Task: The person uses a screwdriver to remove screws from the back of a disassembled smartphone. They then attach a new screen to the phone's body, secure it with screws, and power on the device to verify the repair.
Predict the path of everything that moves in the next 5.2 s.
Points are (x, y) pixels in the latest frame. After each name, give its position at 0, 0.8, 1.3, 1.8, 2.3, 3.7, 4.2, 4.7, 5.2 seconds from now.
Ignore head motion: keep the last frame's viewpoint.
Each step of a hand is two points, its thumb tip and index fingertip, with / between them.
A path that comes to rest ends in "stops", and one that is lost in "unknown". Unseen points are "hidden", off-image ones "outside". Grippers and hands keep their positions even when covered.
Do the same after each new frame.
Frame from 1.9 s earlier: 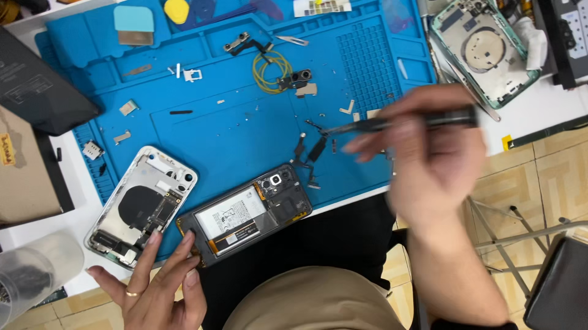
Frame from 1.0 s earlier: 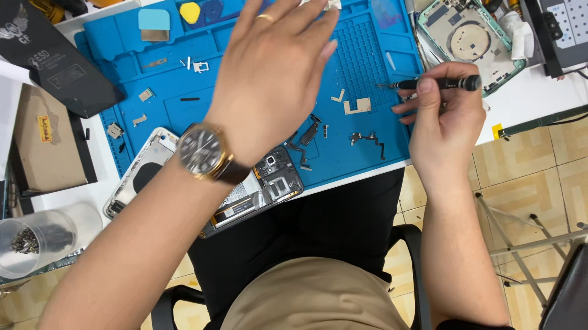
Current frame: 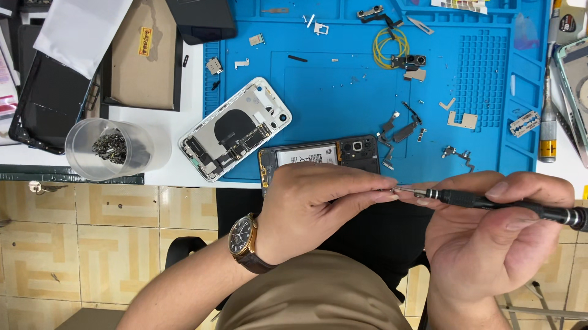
black precision screwdriver: (496, 204) (473, 202) (467, 218) (465, 209) (417, 174) (362, 195) (377, 195) (369, 200) (369, 199)
left hand: (385, 201)/(389, 187) (366, 209)/(366, 196) (367, 214)/(362, 200) (359, 205)/(359, 194) (323, 199)/(325, 195) (306, 191)/(319, 194) (312, 194)/(317, 198) (312, 198)/(317, 197) (319, 199)/(315, 193)
right hand: (526, 217)/(498, 196) (488, 211)/(477, 194) (478, 226)/(469, 202) (489, 218)/(478, 199) (416, 172)/(421, 169) (368, 225)/(364, 203) (369, 220)/(415, 206) (361, 223)/(417, 223) (371, 226)/(392, 205)

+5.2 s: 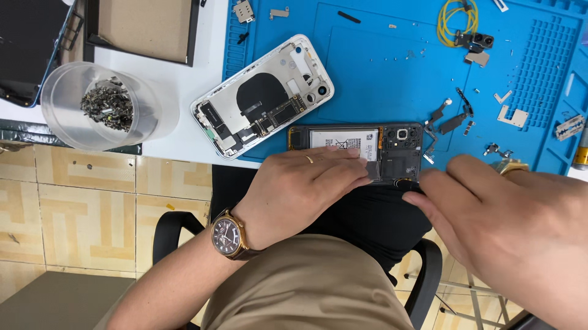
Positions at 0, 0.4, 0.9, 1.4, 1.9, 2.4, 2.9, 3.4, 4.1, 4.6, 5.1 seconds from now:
black precision screwdriver: (413, 187) (404, 194) (402, 195) (401, 192) (403, 191) (405, 191) (470, 153) (431, 146) (440, 140) (435, 193) (401, 190)
right hand: (414, 216)/(441, 196) (413, 226)/(419, 200) (411, 227)/(416, 200) (411, 225)/(414, 196) (416, 225)/(419, 196) (416, 225)/(420, 194) (463, 170)/(466, 148) (454, 179)/(437, 148) (453, 166)/(442, 122) (436, 217)/(434, 188) (413, 222)/(413, 192)

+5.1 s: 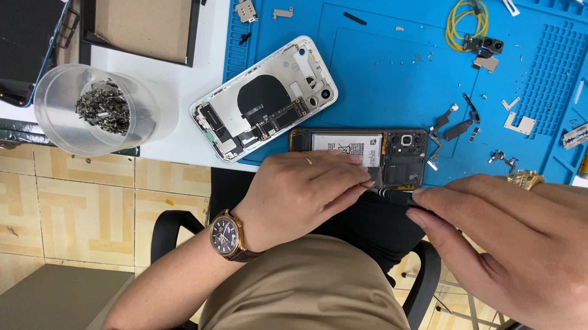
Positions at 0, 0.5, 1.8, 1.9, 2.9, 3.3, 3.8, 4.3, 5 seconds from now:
black precision screwdriver: (406, 198) (477, 208) (474, 200) (474, 200) (427, 183) (441, 187) (442, 186) (442, 186) (456, 190)
right hand: (417, 232)/(418, 201) (472, 225)/(477, 206) (468, 215)/(476, 198) (467, 215)/(473, 197) (506, 205)/(466, 194) (450, 209)/(481, 218) (454, 204)/(462, 195) (455, 205)/(460, 192) (436, 218)/(505, 223)

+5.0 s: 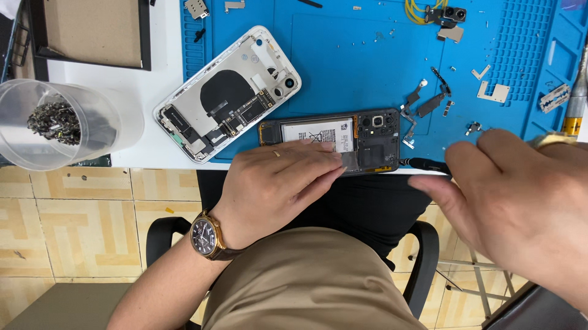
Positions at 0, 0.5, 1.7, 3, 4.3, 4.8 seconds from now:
black precision screwdriver: (430, 165) (426, 165) (398, 178) (401, 182) (429, 136) (424, 135)
right hand: (413, 196)/(480, 193) (415, 185)/(487, 195) (397, 196)/(402, 172) (394, 197)/(403, 176) (438, 154)/(437, 137) (404, 162)/(474, 162)

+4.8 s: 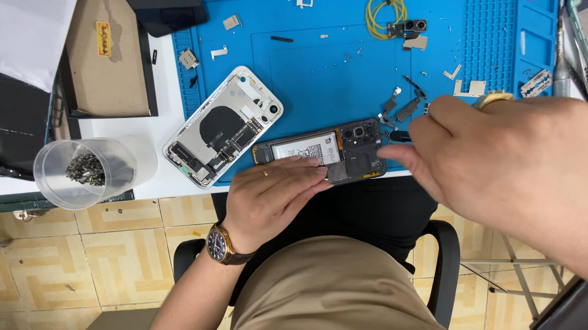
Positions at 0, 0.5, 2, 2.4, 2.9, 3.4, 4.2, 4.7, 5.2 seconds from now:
black precision screwdriver: (401, 137) (404, 126) (426, 180) (397, 187) (400, 184) (423, 172) (450, 126) (443, 120) (411, 114)
left hand: (327, 189)/(322, 182) (329, 191)/(328, 182) (339, 198)/(334, 187) (337, 203)/(326, 194) (336, 203)/(324, 193) (338, 207)/(327, 180) (332, 207)/(320, 191) (327, 197)/(322, 191) (320, 192)/(321, 185)
right hand: (386, 163)/(451, 155) (413, 137)/(424, 123) (431, 192)/(417, 172) (394, 198)/(395, 179) (396, 194)/(398, 177) (424, 177)/(424, 159) (439, 123)/(446, 121) (409, 124)/(426, 116) (402, 133)/(400, 106)

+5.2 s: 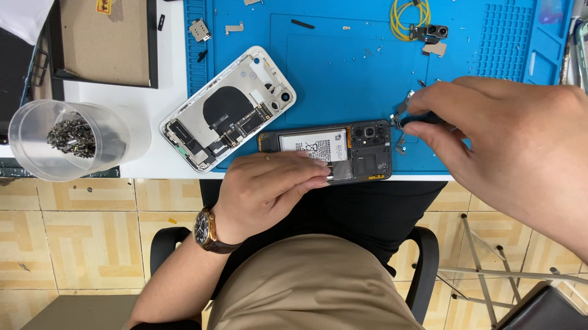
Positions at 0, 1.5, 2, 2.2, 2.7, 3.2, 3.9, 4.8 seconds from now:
black precision screwdriver: (423, 118) (408, 190) (404, 187) (412, 175) (446, 136) (438, 135) (432, 127) (419, 129)
left hand: (322, 188)/(324, 180) (325, 194)/(328, 179) (325, 189)/(327, 179) (335, 201)/(325, 164) (332, 193)/(325, 166) (331, 192)/(323, 168) (331, 193)/(325, 169) (163, 230)/(258, 124)
right hand: (411, 136)/(412, 109) (393, 213)/(398, 184) (390, 216)/(391, 182) (405, 199)/(411, 173) (430, 149)/(438, 138) (420, 147)/(428, 138) (414, 140)/(480, 145) (411, 158)/(437, 125)

